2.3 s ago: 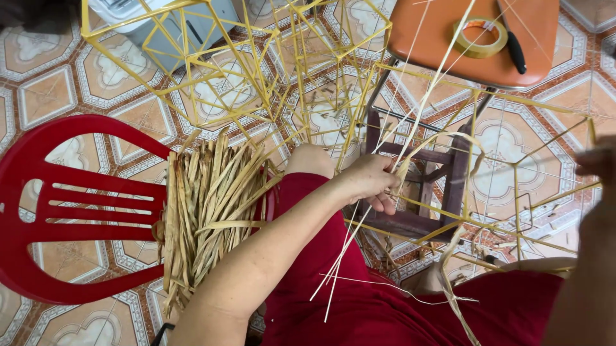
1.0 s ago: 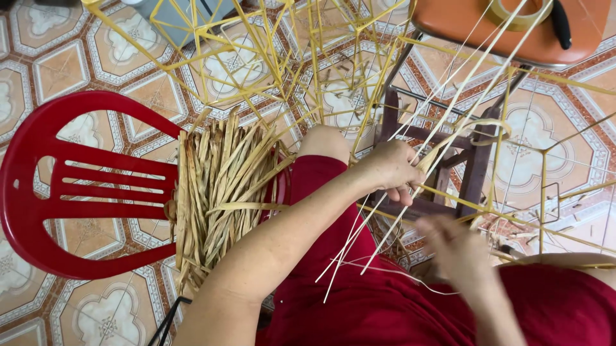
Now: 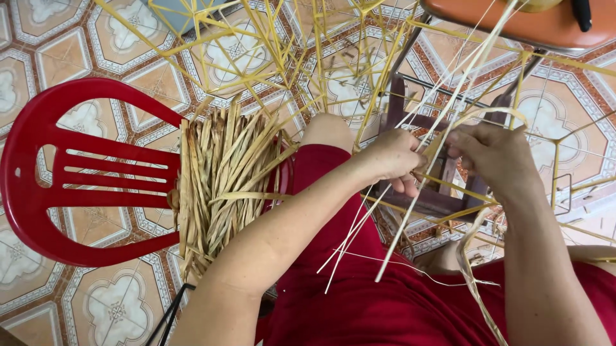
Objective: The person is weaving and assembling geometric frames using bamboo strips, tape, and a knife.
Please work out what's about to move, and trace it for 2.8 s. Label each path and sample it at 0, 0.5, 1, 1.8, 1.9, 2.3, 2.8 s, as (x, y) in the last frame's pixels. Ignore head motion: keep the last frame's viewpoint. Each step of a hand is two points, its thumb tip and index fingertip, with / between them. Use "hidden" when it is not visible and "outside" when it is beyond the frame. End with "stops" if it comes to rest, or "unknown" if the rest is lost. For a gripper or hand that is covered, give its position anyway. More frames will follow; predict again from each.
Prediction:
flat dried fiber strip: (472, 115) (469, 116) (473, 115) (481, 136) (479, 140) (448, 217) (502, 128)
thin bamboo stick: (446, 135) (442, 140) (435, 140) (439, 140) (439, 138) (437, 127) (432, 133)
left hand: (423, 161)/(421, 166) (422, 159)/(418, 163) (414, 158)/(413, 152) (416, 162)/(421, 170) (422, 163)/(421, 170) (415, 178)/(420, 167) (427, 170)/(421, 173)
right hand: (458, 137)/(454, 142) (441, 141)/(439, 147) (430, 148)/(429, 153) (417, 175)/(425, 152) (422, 181)/(423, 167) (463, 236)/(459, 235) (467, 214)/(458, 203)

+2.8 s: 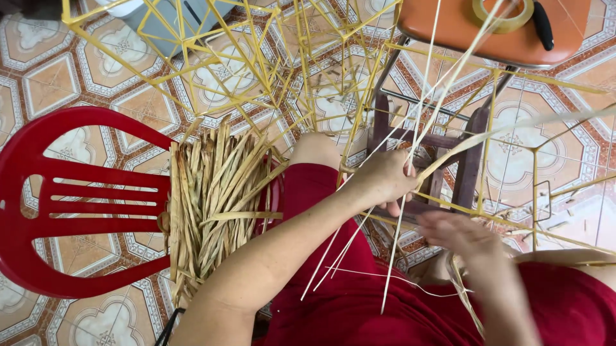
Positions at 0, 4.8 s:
flat dried fiber strip: (481, 137) (445, 146)
thin bamboo stick: (416, 144) (420, 124)
left hand: (413, 180)/(408, 183) (332, 14)/(360, 31)
right hand: (455, 222)/(445, 211) outside/(612, 271)

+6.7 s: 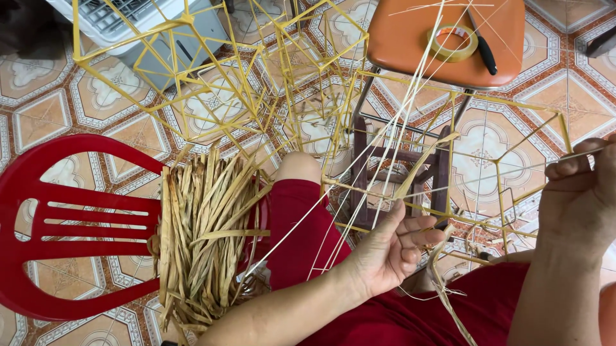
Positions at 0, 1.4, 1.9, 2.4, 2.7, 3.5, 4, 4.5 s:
flat dried fiber strip: (420, 163) (420, 163) (427, 151) (429, 145) (427, 152) (419, 219) (452, 143) (441, 164)
thin bamboo stick: (501, 174) (480, 158) (428, 152) (419, 153) (418, 155) (423, 144) (418, 145) (419, 150)
left hand: (394, 203)/(427, 224) (361, 198)/(369, 178) (404, 190)/(402, 193) (399, 187)/(398, 188) (399, 187)/(392, 178) (403, 184)/(402, 190) (410, 192)/(400, 187) (405, 189)/(405, 200)
right hand: (606, 159)/(601, 164) (561, 137)/(558, 142) (430, 161)/(431, 160) (419, 161)/(418, 162) (406, 229)/(402, 218) (423, 230)/(419, 231) (477, 199)/(458, 204) (411, 217)/(404, 211)

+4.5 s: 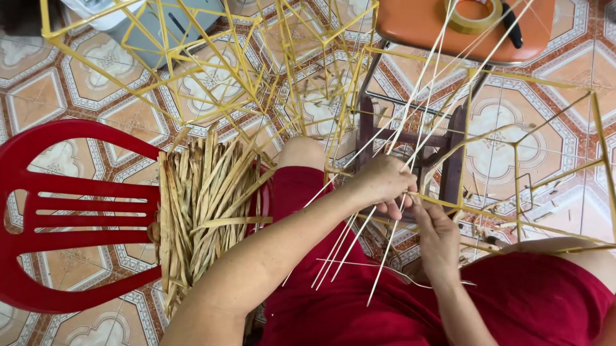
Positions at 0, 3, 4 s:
thin bamboo stick: (428, 136) (395, 149) (401, 144)
thin bamboo stick: hidden (517, 177) (450, 136)
left hand: (412, 180)/(411, 191) (425, 177)/(419, 184) (420, 178)/(422, 182)

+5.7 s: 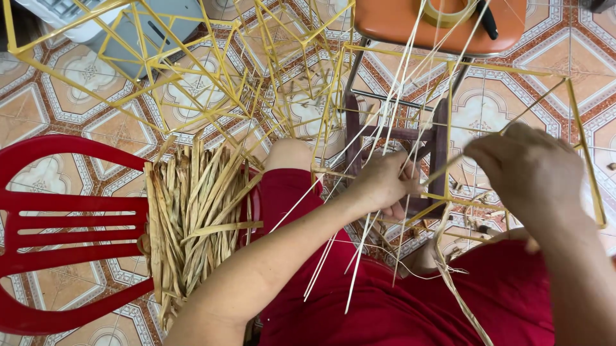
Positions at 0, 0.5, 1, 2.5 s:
flat dried fiber strip: (448, 166) (442, 135) (441, 141) (452, 149)
thin bamboo stick: (422, 130) (448, 128) (446, 136) (418, 128)
left hand: (416, 187)/(410, 182) (413, 185)/(408, 198) (414, 180)/(410, 195) (423, 201)/(421, 206)
right hand: (471, 154)/(475, 148) (427, 220)/(426, 202) (418, 209)/(424, 185) (449, 218)/(443, 212)

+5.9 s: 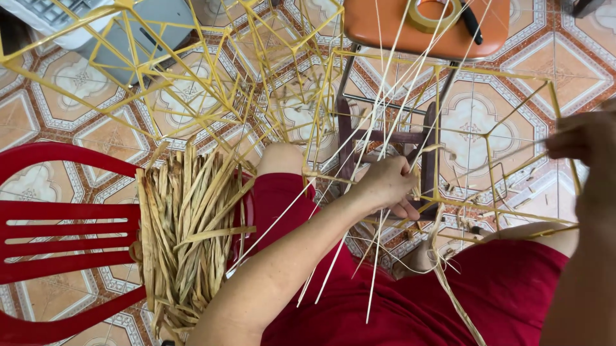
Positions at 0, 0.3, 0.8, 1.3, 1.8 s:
thin bamboo stick: (501, 159) (434, 151) (426, 160) (430, 135) (434, 125)
left hand: (417, 176)/(409, 183) (411, 179)/(409, 181) (408, 184)/(407, 185) stops
right hand: (604, 125)/(575, 131) (431, 175)/(429, 175) (420, 173)/(422, 174) (454, 196)/(447, 199) (469, 198)/(466, 185)

